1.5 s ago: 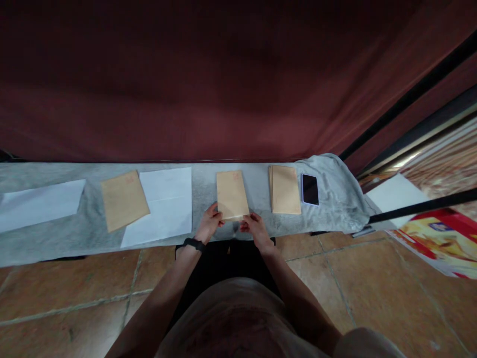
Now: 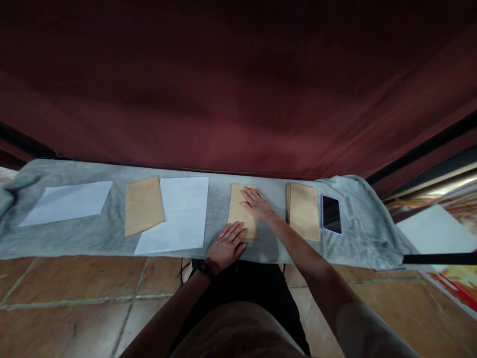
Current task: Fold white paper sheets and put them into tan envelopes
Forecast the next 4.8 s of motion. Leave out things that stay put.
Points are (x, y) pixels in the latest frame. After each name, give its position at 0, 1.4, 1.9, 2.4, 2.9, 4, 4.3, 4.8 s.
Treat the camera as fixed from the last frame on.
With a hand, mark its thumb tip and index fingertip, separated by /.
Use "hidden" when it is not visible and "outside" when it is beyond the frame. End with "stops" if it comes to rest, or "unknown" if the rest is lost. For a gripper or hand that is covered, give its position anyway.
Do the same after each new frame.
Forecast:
left hand: (244, 245)/(248, 231) (240, 243)/(243, 233) (239, 242)/(244, 234) (249, 224)/(251, 214) (258, 205)/(259, 194) (255, 236)/(261, 224) (253, 250)/(259, 234) (251, 254)/(257, 239)
right hand: (245, 204)/(241, 193) (236, 223)/(231, 212) (241, 243)/(238, 228) (254, 248)/(248, 241) (254, 249)/(248, 240) (262, 240)/(255, 232) (262, 240)/(255, 231) (253, 218)/(251, 206)

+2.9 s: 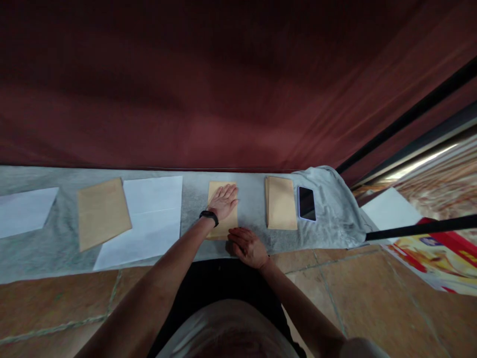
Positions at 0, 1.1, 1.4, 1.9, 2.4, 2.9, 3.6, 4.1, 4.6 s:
left hand: (236, 202)/(238, 190) (234, 234)/(240, 221) (232, 248)/(238, 231) (231, 252)/(236, 236) (231, 252)/(236, 236) (230, 252)/(235, 236) (228, 250)/(233, 239) stops
right hand: (234, 247)/(227, 239) (242, 237)/(234, 230) (241, 236)/(234, 229) (232, 216)/(230, 204) (230, 201)/(232, 189) (229, 213)/(229, 200) (220, 210)/(215, 200) (214, 225)/(206, 217) (225, 203)/(223, 192)

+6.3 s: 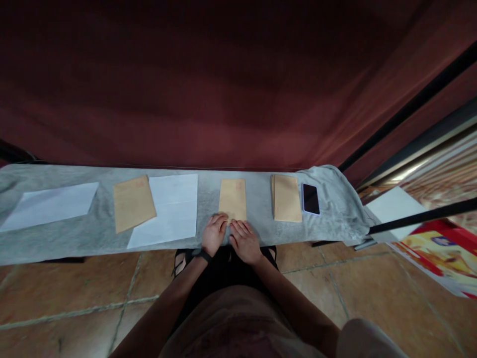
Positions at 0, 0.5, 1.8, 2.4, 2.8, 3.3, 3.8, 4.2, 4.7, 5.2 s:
tan envelope: (233, 203) (233, 202) (233, 201) (233, 202) (232, 201) (244, 196) (237, 202) stops
left hand: (226, 222)/(230, 220) (233, 222)/(236, 215) (241, 221)/(246, 212) (225, 222)/(222, 210) (223, 219)/(214, 203) (236, 211)/(229, 204) (227, 220)/(223, 208) (225, 219)/(226, 211) (246, 200)/(247, 189) (248, 204)/(250, 194)
right hand: (232, 236)/(230, 225) (241, 236)/(238, 224) (240, 235)/(237, 225) (239, 236)/(237, 223) (238, 234)/(237, 222) (243, 215)/(238, 216) (234, 226)/(229, 231) (236, 239)/(233, 226) (235, 242)/(231, 228) (236, 243)/(231, 229)

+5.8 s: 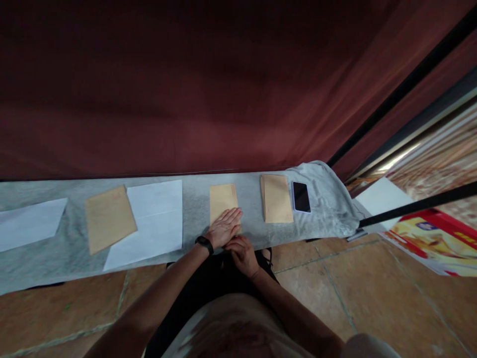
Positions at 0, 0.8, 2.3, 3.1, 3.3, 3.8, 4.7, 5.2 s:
left hand: (239, 227)/(242, 214) (238, 250)/(242, 235) (237, 253)/(242, 238) (236, 252)/(242, 237) (235, 251)/(242, 237) (235, 250)/(239, 236) (234, 236)/(239, 229) (239, 211)/(239, 199)
right hand: (231, 250)/(224, 252) (231, 222)/(225, 211) (220, 200)/(218, 190) (220, 201)/(219, 191) (224, 199)/(225, 188) (229, 216)/(227, 204) (242, 247)/(234, 236) (243, 242)/(236, 235)

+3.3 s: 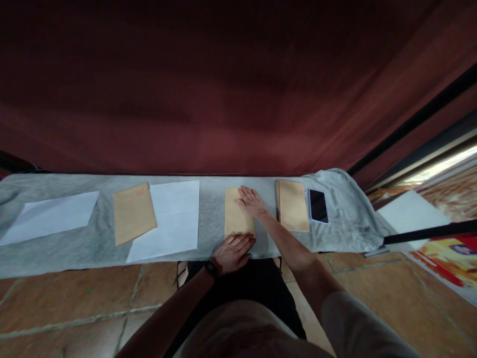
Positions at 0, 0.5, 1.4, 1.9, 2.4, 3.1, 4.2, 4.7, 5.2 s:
left hand: (248, 256)/(256, 242) (248, 255)/(253, 241) (248, 241)/(253, 234) (254, 215)/(254, 203) (254, 217)/(254, 204) (254, 250)/(258, 231) (239, 259)/(242, 237) stops
right hand: (239, 202)/(240, 191) (244, 220)/(242, 207) (255, 252)/(248, 241) (258, 247)/(250, 240) (259, 248)/(251, 240) (259, 249)/(252, 241) (256, 250)/(252, 238) (238, 244)/(238, 228) (241, 218)/(243, 205)

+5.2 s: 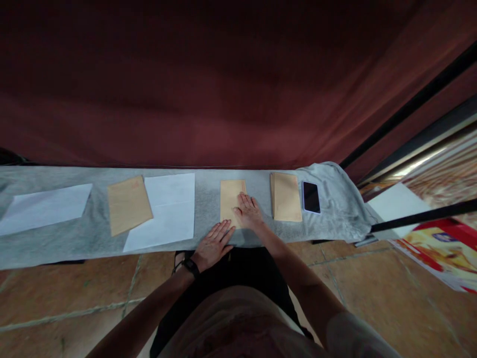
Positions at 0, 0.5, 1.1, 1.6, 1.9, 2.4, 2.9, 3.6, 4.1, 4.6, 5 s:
left hand: (231, 246)/(235, 229) (231, 246)/(235, 229) (231, 245)/(235, 228) (239, 230)/(240, 217) (246, 211)/(245, 199) (249, 212)/(249, 200) (247, 224)/(250, 211) (241, 226)/(244, 214) (231, 228)/(234, 214) stops
right hand: (236, 209)/(239, 197) (237, 203)/(241, 192) (237, 227)/(239, 213) (242, 243)/(241, 229) (242, 242)/(241, 229) (247, 240)/(244, 228) (249, 240)/(244, 229) (248, 241)/(244, 228) (247, 237)/(244, 224) (245, 222)/(246, 209) (235, 207)/(237, 195)

